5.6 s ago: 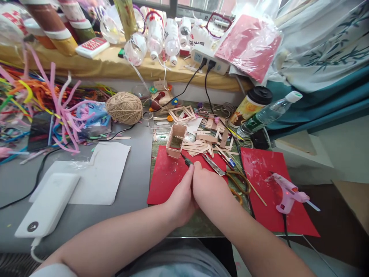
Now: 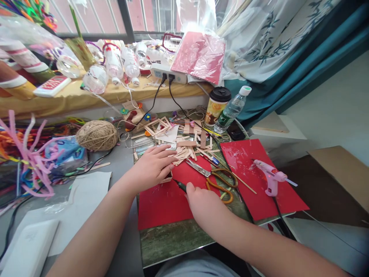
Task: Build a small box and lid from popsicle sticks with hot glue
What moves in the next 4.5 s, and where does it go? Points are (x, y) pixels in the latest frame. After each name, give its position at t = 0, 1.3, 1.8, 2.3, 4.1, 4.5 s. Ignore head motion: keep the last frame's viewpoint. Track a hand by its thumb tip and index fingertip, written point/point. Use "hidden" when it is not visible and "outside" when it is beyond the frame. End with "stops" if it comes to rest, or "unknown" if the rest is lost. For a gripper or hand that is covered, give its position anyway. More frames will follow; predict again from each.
black craft knife: hidden (180, 180) (186, 188) (185, 187) hidden (188, 182)
left hand: (172, 166)/(180, 161) (171, 165)/(178, 161) (172, 165)/(179, 162) (173, 166)/(179, 161) (172, 183)/(179, 161) (173, 184)/(179, 162)

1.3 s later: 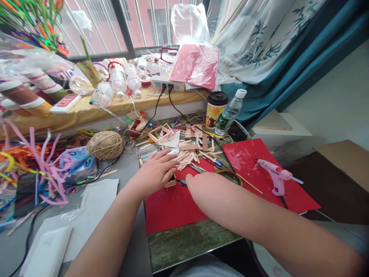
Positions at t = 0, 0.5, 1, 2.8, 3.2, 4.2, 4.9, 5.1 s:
black craft knife: (184, 183) (190, 191) (189, 190) hidden (192, 184) (203, 184) (188, 175) (193, 176)
left hand: (175, 169)/(181, 164) (176, 168)/(182, 165) (176, 169)/(182, 165) (176, 185)/(182, 165) (177, 187)/(182, 165) (176, 186)/(179, 167) stops
right hand: (194, 201)/(189, 186) (196, 199)/(196, 198) (202, 198)/(194, 192) unknown

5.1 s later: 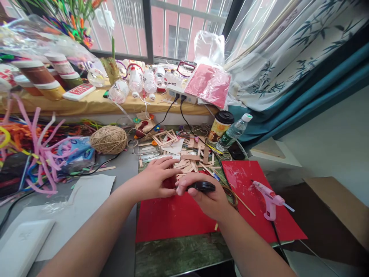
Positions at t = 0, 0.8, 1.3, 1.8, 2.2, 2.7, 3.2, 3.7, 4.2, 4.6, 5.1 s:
black craft knife: (201, 186) (198, 195) (197, 212) (195, 201) (194, 202) (212, 195) (222, 180) (228, 183) stops
orange-handled scissors: (227, 192) (227, 192) (227, 192) (227, 192) (227, 192) (227, 192) (227, 192) (214, 194) (200, 223) (190, 244) (179, 239)
left hand: (176, 192)/(184, 175) (176, 193)/(184, 174) (177, 193)/(184, 174) (176, 192)/(183, 173) (177, 192)/(184, 172) (177, 192)/(184, 172) (171, 173)/(176, 159) (164, 167)/(165, 170) (165, 170)/(172, 159) (180, 177)/(178, 165) (176, 174)/(169, 159)
right hand: (188, 191)/(182, 188) (229, 199)/(221, 213) (212, 219)/(201, 203) (199, 207)/(192, 198) (198, 208)/(191, 198) (211, 199)/(210, 187) (228, 191)/(223, 182) (227, 208)/(217, 189) (215, 227)/(217, 224) (211, 258)/(215, 259) (191, 258)/(202, 254)

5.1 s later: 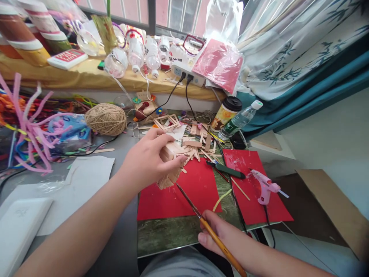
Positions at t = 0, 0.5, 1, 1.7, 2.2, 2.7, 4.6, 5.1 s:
popsicle stick box: (170, 167) (176, 173) (178, 173) (178, 174) (180, 174) (182, 162) hidden (182, 164)
orange-handled scissors: (202, 219) (204, 212) (203, 207) (202, 210) (214, 211) (220, 201) (191, 192) (187, 193)
left hand: (184, 157)/(176, 142) (189, 162)/(183, 147) (193, 167)/(185, 151) (193, 166)/(183, 153) (194, 165)/(185, 154) (177, 144)/(180, 145) unknown
right hand: (196, 236)/(204, 232) (187, 231)/(198, 229) (186, 219)/(194, 226) (180, 224)/(194, 226) (186, 228)/(202, 229) (201, 207)/(202, 226) (204, 192)/(209, 221) (202, 194)/(207, 223)

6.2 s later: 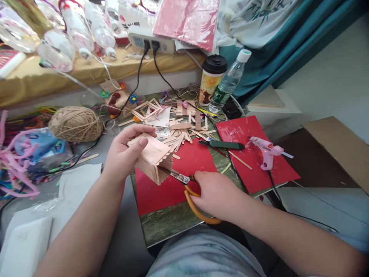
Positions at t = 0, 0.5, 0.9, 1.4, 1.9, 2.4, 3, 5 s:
orange-handled scissors: (189, 182) (191, 177) (192, 175) (192, 174) (192, 174) (193, 174) (192, 177) (194, 168)
left hand: (147, 138)/(152, 131) (142, 140)/(146, 134) (137, 142)/(143, 137) (138, 142)/(144, 136) (139, 143)/(144, 137) (139, 143)/(144, 137) (140, 142)/(145, 136) (144, 139)/(149, 135)
right hand: (189, 191)/(198, 188) (193, 186)/(202, 185) (195, 184)/(203, 182) (194, 183)/(203, 180) (195, 182)/(205, 181) (195, 183)/(205, 182) (194, 184)/(202, 187) (188, 197)/(201, 172)

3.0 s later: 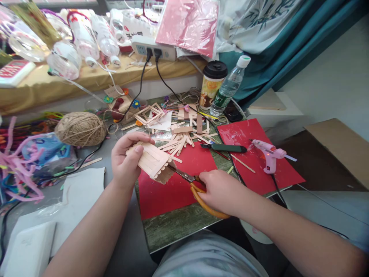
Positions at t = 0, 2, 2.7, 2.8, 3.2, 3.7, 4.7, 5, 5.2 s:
popsicle stick box: (153, 162) (159, 161) (162, 159) (161, 160) (158, 156) (176, 167) (176, 158) (177, 155) (180, 156)
orange-handled scissors: (194, 181) (196, 172) (198, 171) (198, 171) (200, 158) (210, 152) (229, 147) (244, 158) (247, 172)
left hand: (144, 147)/(148, 141) (148, 143)/(152, 139) (151, 144)/(154, 141) (150, 143)/(154, 139) (146, 142)/(152, 136) (167, 189)/(168, 144) (167, 173)/(167, 136) (169, 168)/(167, 133) (168, 170)/(170, 136)
right hand: (197, 188)/(205, 191) (191, 201)/(203, 176) (189, 194)/(207, 172) (189, 195)/(206, 172) (195, 180)/(209, 156) (214, 165)/(220, 148) (228, 153)/(238, 139) (237, 166)/(236, 155) (249, 186)/(240, 180)

